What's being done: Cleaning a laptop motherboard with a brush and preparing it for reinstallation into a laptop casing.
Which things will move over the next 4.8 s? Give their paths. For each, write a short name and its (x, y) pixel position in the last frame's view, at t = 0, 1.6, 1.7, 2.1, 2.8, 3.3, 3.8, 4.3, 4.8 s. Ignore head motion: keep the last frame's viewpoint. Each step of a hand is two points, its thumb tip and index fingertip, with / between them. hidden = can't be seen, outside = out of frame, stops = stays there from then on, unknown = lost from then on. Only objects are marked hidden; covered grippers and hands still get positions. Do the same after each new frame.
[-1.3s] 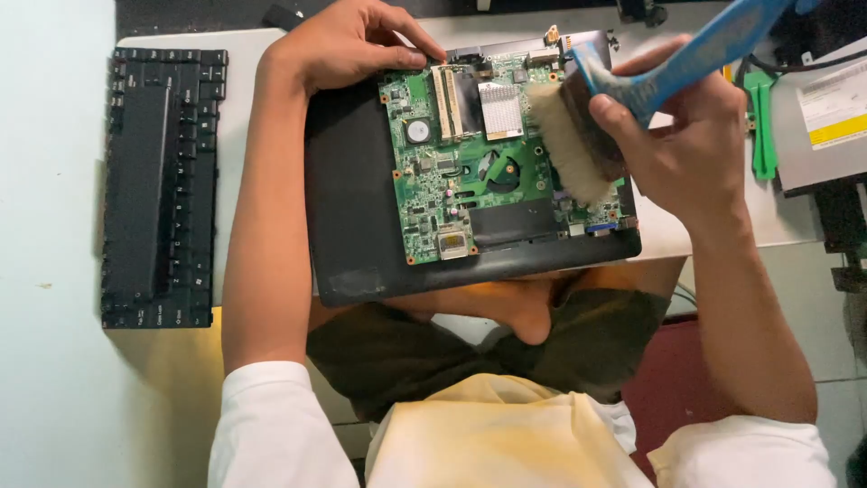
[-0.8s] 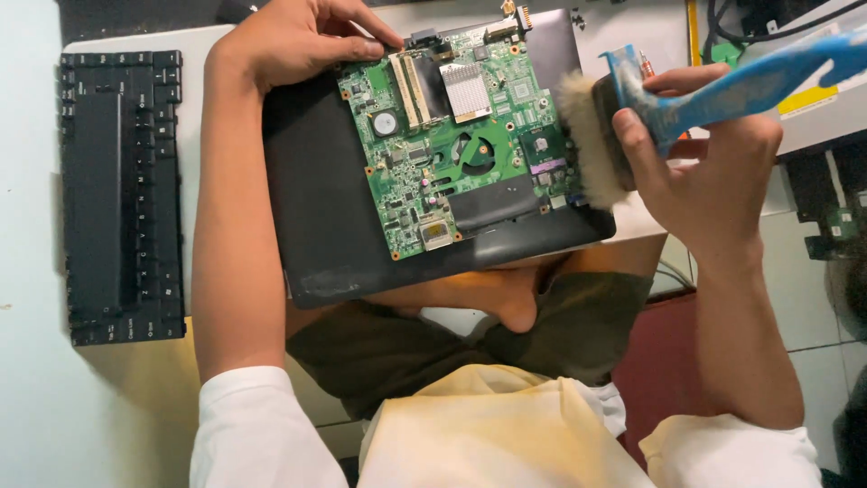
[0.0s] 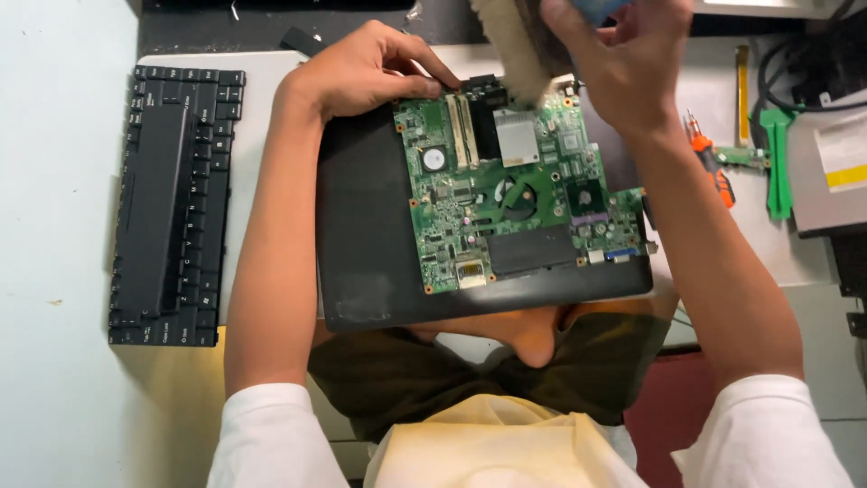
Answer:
blue-handled brush: (542, 30) hidden (737, 52) (769, 30) stops
orange and black screwdriver: (710, 160) (710, 160) (710, 160) (706, 149) (702, 60) (698, 65) (713, 57) (620, 108) (603, 111)
left hand: (443, 93)/(456, 86) (433, 96)/(449, 89) (433, 95)/(450, 87) (441, 90)/(459, 85) (441, 91)/(459, 89) (443, 92)/(460, 88) (445, 90)/(460, 88) (528, 112)/(524, 97) (525, 106)/(518, 106)

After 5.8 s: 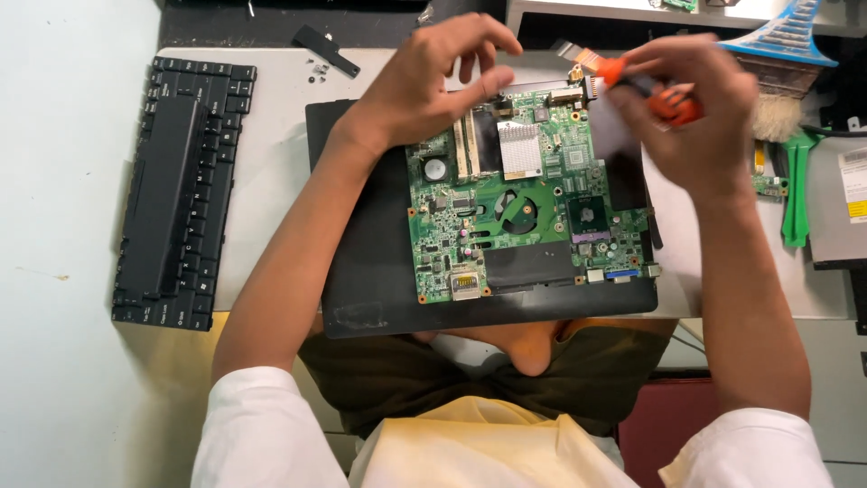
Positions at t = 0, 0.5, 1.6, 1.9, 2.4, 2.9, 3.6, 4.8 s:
orange and black screwdriver: (634, 80) (673, 63) (609, 122) (648, 73) (591, 151) (722, 73) (716, 70) (710, 126)
left hand: (510, 73)/(515, 58) (496, 83)/(488, 85) (519, 108)/(517, 102) (511, 92)/(503, 92) (542, 134)/(545, 130) (518, 172)/(525, 78) (499, 145)/(503, 92) (512, 68)/(504, 84)
right hand: (610, 89)/(635, 60) (647, 64)/(674, 42) (577, 133)/(592, 109) (632, 74)/(661, 47) (537, 146)/(552, 124) (671, 70)/(695, 60) (678, 59)/(694, 52) (669, 110)/(687, 108)

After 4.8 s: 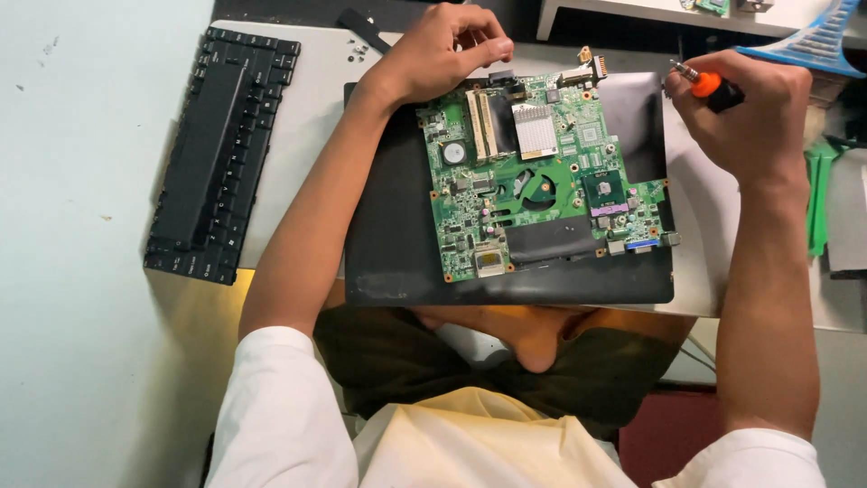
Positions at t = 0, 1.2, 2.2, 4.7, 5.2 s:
orange and black screwdriver: (710, 87) (702, 96) (704, 60) (718, 140) (718, 140)
left hand: (512, 44)/(505, 62) (438, 83)/(437, 83) (407, 3)/(382, 45) (466, 84)/(442, 89) (467, 82)/(443, 88)
right hand: (669, 76)/(685, 72) (662, 85)/(675, 80) (659, 54)/(671, 50) unknown

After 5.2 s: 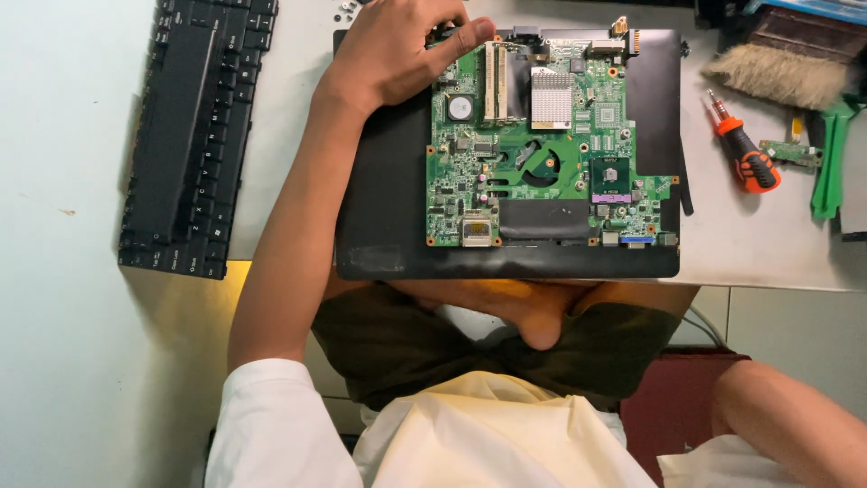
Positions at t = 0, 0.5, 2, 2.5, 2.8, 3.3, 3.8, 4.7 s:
green laptop motherboard: (539, 145) (539, 145) (590, 12) (528, 63) (514, 94) (513, 109) (530, 130) (538, 117)
left hand: (483, 38)/(459, 43) (484, 40)/(461, 42) (484, 31)/(491, 23) outside/(397, 26) (459, 11)/(422, 21) outside/(436, 14) (479, 189)/(472, 49) outside

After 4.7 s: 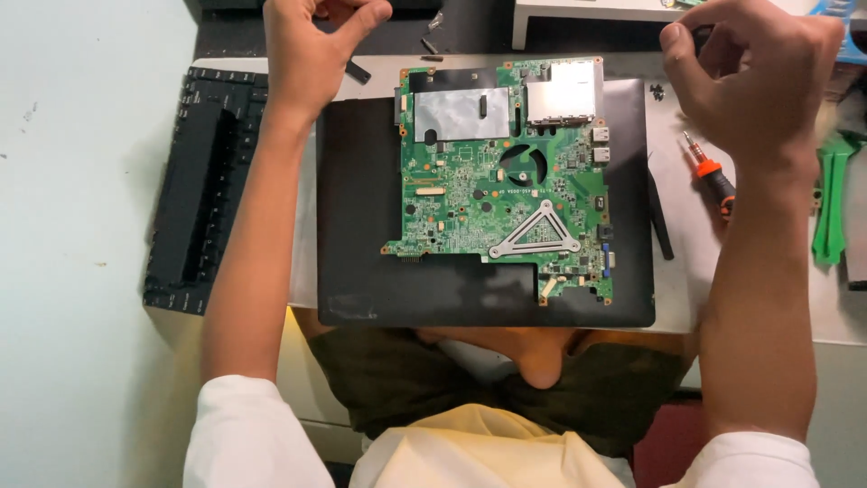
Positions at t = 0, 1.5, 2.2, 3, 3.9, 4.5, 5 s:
green laptop motherboard: (507, 169) (507, 169) (507, 169) (507, 169) (509, 168) (551, 155) (494, 171)
left hand: (389, 3)/(376, 7) (390, 15)/(396, 13) (402, 10)/(399, 39) (386, 1)/(379, 23) (342, 82)/(357, 90) (405, 295)/(400, 289) (429, 294)/(411, 235)
right hand: (672, 28)/(685, 38) outside/(731, 39) outside/(733, 38) (576, 116)/(594, 40) (538, 139)/(551, 56) (586, 122)/(622, 53) (551, 142)/(606, 109)

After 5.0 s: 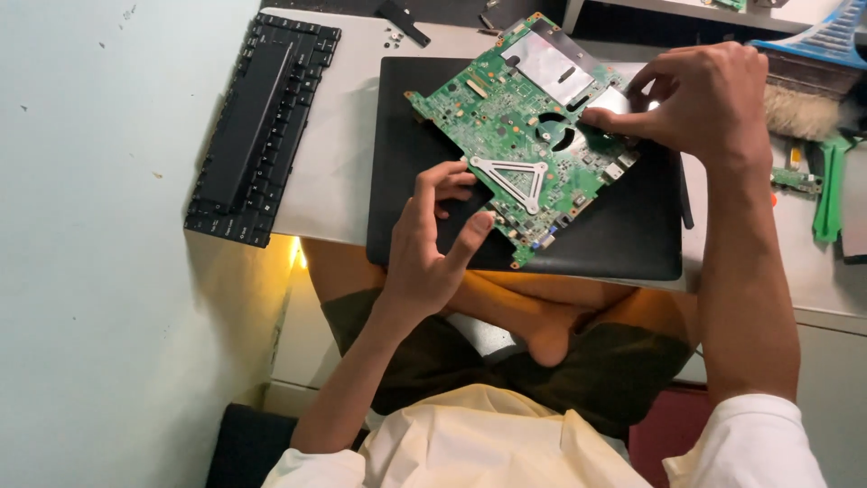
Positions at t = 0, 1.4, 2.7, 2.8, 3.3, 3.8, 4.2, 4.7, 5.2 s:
green laptop motherboard: (539, 133) (559, 109) (565, 125) (563, 122) (563, 128) (565, 124) (566, 128) (557, 126) (564, 127)
blue-handled brush: (813, 70) (798, 48) outside outside outside outside outside outside outside
left hand: (488, 218)/(469, 171) (507, 200)/(490, 131) (514, 205)/(522, 135) (518, 207)/(522, 131) (515, 193)/(522, 113) (517, 193)/(530, 107) (519, 190)/(529, 110) (518, 186)/(522, 90) (518, 194)/(526, 107)
right hand: (586, 119)/(638, 94) (792, 51)/(852, 15) outside (525, 6)/outside (537, 20)/outside outside outside (500, 5)/outside outside

